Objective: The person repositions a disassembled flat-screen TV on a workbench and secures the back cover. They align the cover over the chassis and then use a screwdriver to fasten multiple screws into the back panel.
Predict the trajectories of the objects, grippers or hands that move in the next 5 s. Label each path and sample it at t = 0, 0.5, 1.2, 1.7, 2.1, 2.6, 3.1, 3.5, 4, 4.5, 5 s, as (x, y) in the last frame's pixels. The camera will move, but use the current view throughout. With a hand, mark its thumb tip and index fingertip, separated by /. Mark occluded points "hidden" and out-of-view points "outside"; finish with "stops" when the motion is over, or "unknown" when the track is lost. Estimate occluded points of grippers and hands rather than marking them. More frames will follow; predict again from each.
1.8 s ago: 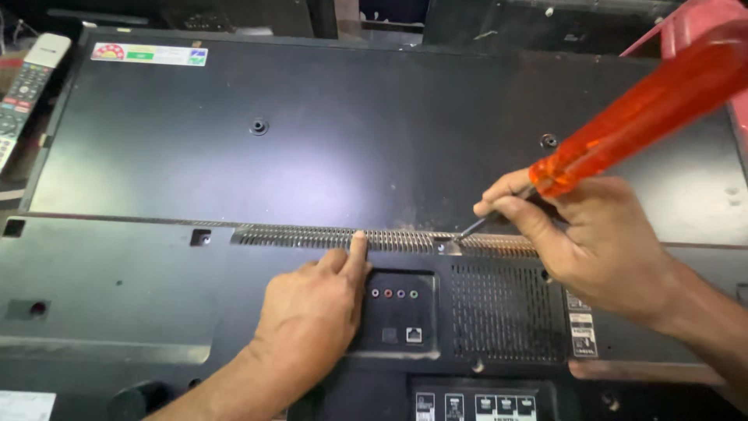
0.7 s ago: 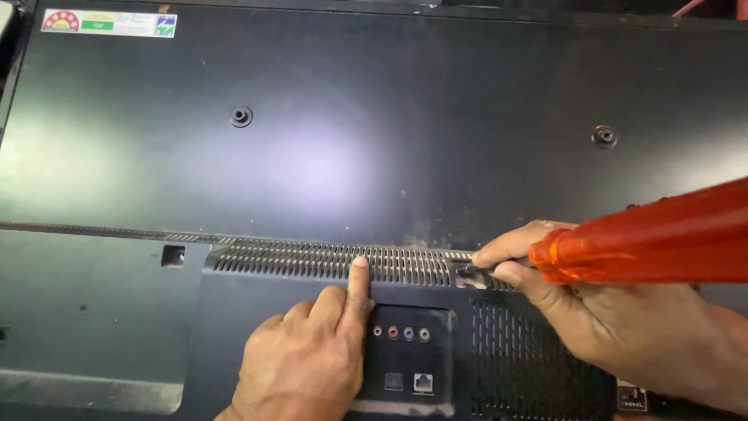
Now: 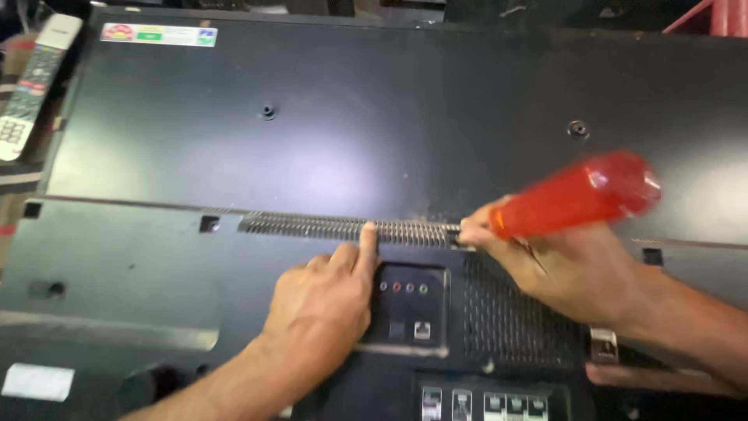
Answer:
screwdriver with orange-red handle: (555, 203) (528, 141) (545, 150) (557, 166) (552, 160) (546, 141) (540, 145) (544, 150) (543, 161) (542, 166) (558, 161)
left hand: (354, 288)/(367, 227) (362, 262)/(367, 240) (390, 246)/(373, 241) (442, 175)/(448, 179) (393, 168)/(412, 145) (365, 158)/(383, 143) (375, 156)/(389, 142) (377, 143)/(392, 147) (379, 143)/(390, 150) stops
right hand: (477, 237)/(469, 236) (470, 214)/(468, 220) (470, 209)/(475, 221) (478, 220)/(472, 215) (476, 217)/(470, 212) (480, 196)/(494, 204) (468, 203)/(466, 198) (471, 201)/(464, 193) (507, 197)/(502, 153) (505, 195)/(505, 150) (514, 183)/(516, 144)

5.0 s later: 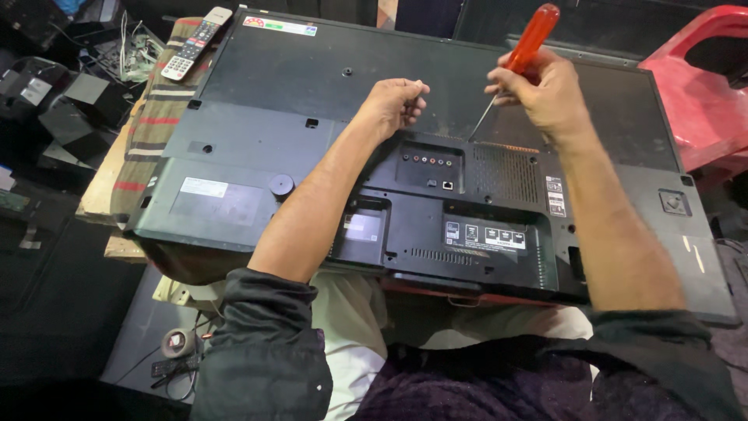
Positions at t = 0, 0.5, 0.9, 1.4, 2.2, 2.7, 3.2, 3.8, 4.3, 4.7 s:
screwdriver with orange-red handle: (519, 61) (518, 56) (518, 53) (523, 57) (527, 59) (511, 70) (519, 79) (526, 62) (360, 37) (350, 31)
left hand: (422, 80)/(426, 90) (429, 74)/(433, 84) (431, 65)/(438, 78) (435, 67)/(443, 75) (350, 31)/(360, 37) (275, 87)/(281, 88) (290, 100)/(296, 103) (292, 106)/(303, 108) (291, 102)/(302, 104) (291, 97)/(302, 99)
right hand: (500, 71)/(500, 57) (497, 63)/(503, 57) (498, 65)/(500, 65) (502, 62)/(504, 64) (504, 67)/(500, 70) (490, 83)/(488, 89) (497, 87)/(494, 94) (510, 55)/(495, 70) (324, 48)/(325, 54) (313, 42)/(315, 51)

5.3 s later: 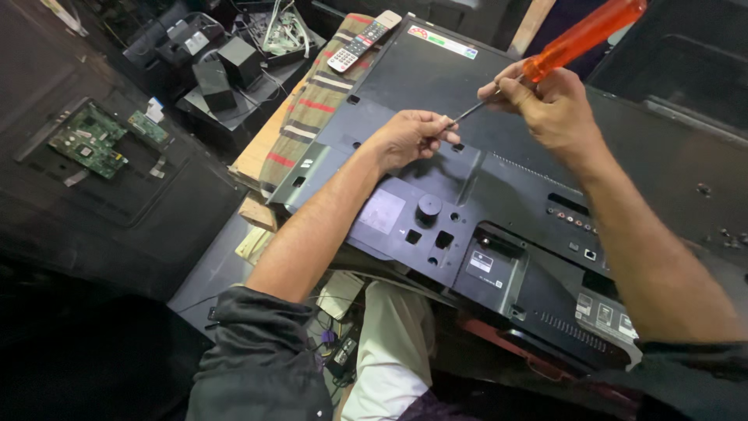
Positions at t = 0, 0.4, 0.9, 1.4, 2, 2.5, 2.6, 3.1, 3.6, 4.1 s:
screwdriver with orange-red handle: (546, 62) (498, 24) (398, 20) (389, 23) (361, 20) (377, 21) (378, 21) (369, 24) (359, 21) (360, 17)
left hand: (446, 116)/(453, 126) (367, 94)/(356, 91) (350, 109)/(343, 105) (343, 114)/(342, 108) (342, 110)/(340, 106) (342, 110)/(340, 106) (342, 110)/(340, 106) (343, 111)/(341, 106) (343, 110)/(342, 105) (359, 89)/(354, 87)
right hand: (504, 80)/(498, 81) (464, 46)/(458, 50) (379, 40)/(375, 43) (370, 45)/(368, 45) (350, 47)/(351, 48) (358, 51)/(357, 58) (359, 53)/(359, 61) (354, 57)/(359, 63) (345, 65)/(355, 75) (341, 68)/(348, 70)

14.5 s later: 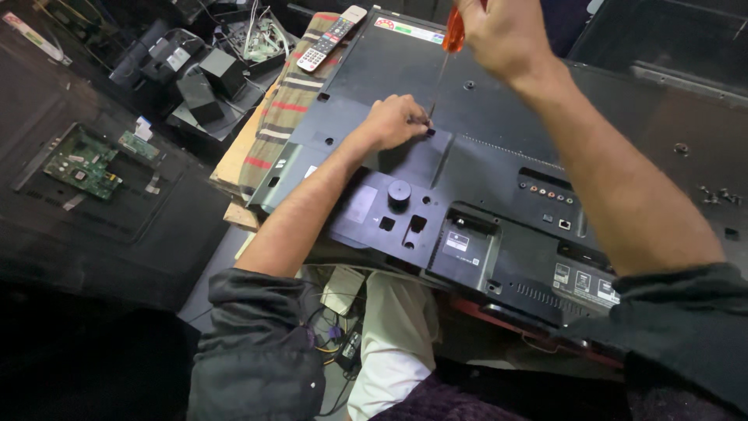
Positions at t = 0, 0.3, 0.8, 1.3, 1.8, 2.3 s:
left hand: (425, 130)/(426, 124) (426, 133)/(427, 127) (439, 119)/(429, 114) (438, 117)/(430, 115) (446, 107)/(428, 115) (446, 108)/(431, 117)

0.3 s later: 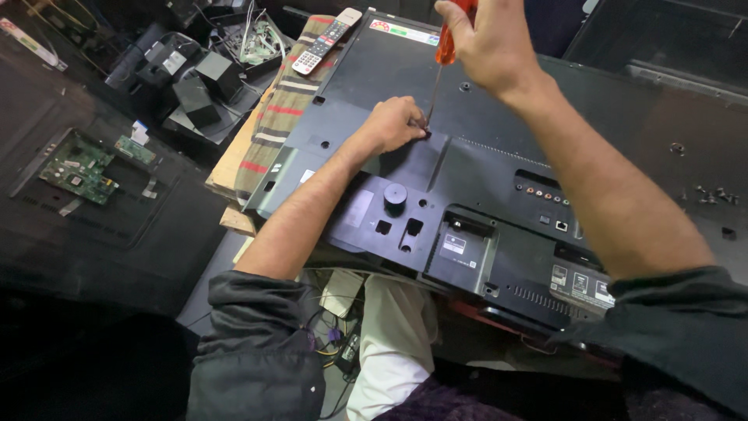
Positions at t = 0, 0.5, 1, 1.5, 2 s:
left hand: (422, 135)/(423, 129) (434, 120)/(425, 115) (433, 119)/(425, 117) (442, 108)/(423, 117) (442, 109)/(426, 119)
right hand: (443, 7)/(456, 6) (441, 20)/outside (436, 12)/outside (426, 17)/(441, 13) (431, 8)/(440, 17)

